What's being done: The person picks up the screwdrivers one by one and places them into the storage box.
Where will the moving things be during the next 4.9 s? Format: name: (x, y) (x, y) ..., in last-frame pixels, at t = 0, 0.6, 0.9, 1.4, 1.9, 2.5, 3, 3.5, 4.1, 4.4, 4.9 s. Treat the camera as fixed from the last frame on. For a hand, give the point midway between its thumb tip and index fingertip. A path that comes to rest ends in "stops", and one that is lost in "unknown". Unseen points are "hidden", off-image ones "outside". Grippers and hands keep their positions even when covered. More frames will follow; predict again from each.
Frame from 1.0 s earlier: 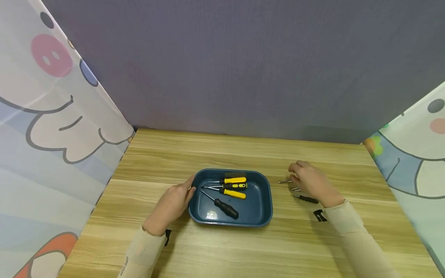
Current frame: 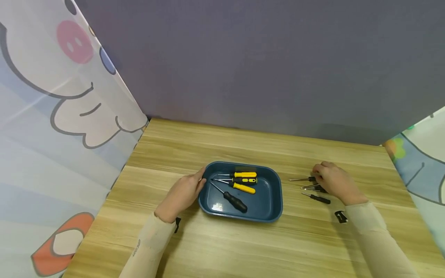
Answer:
black-handled screwdriver: (308, 179) (307, 177) (307, 177) (306, 174) (298, 166) (273, 163) (247, 168) (234, 174) (234, 179) (234, 183) (239, 190)
right hand: (318, 178) (319, 177) (319, 179) (317, 178) (309, 172) (283, 168) (257, 173) (244, 180) (241, 181) (241, 183) (245, 181)

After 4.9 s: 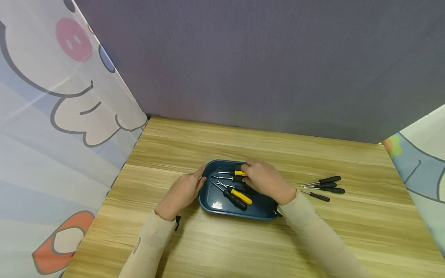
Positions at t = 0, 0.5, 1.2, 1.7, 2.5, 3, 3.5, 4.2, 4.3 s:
small black screwdriver: (316, 196) (316, 196) (316, 196) (316, 196) (316, 195) (315, 194) (305, 180) (256, 170) (252, 171)
right hand: (245, 179) (259, 177) (303, 187) (321, 199) (322, 203) (321, 201) (311, 186) (262, 174) (257, 174)

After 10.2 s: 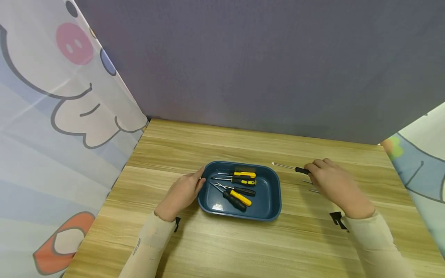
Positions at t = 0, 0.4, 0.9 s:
long black-handled screwdriver: (296, 169) (281, 170) (252, 170)
right hand: (312, 175) (296, 173) (264, 174)

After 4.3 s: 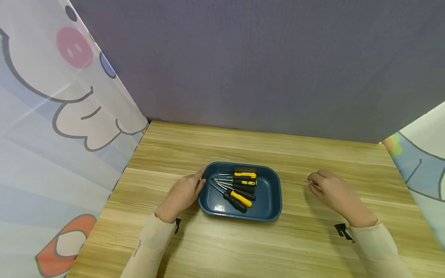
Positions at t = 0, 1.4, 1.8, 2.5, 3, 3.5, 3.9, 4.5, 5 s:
black-handled screwdriver: (309, 181) (321, 184) (320, 184) (313, 180) (299, 176) (273, 172) (253, 173) (240, 175) (237, 180)
right hand: (312, 188) (330, 191) (330, 191) (323, 188) (309, 183) (280, 178) (259, 177) (247, 179) (245, 182)

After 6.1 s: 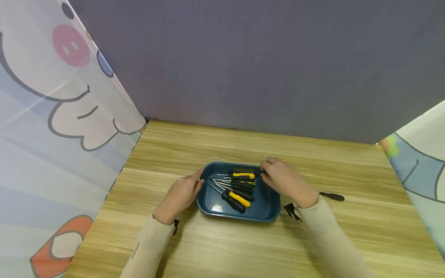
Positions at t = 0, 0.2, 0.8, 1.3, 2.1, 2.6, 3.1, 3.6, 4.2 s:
black-handled screwdriver: (328, 195) (328, 195) (328, 195) (328, 195) (326, 197) (322, 193) (307, 185) (278, 178) (244, 176)
right hand: (263, 175) (272, 176) (310, 184) (333, 197) (336, 202) (334, 200) (322, 192) (295, 180) (253, 178)

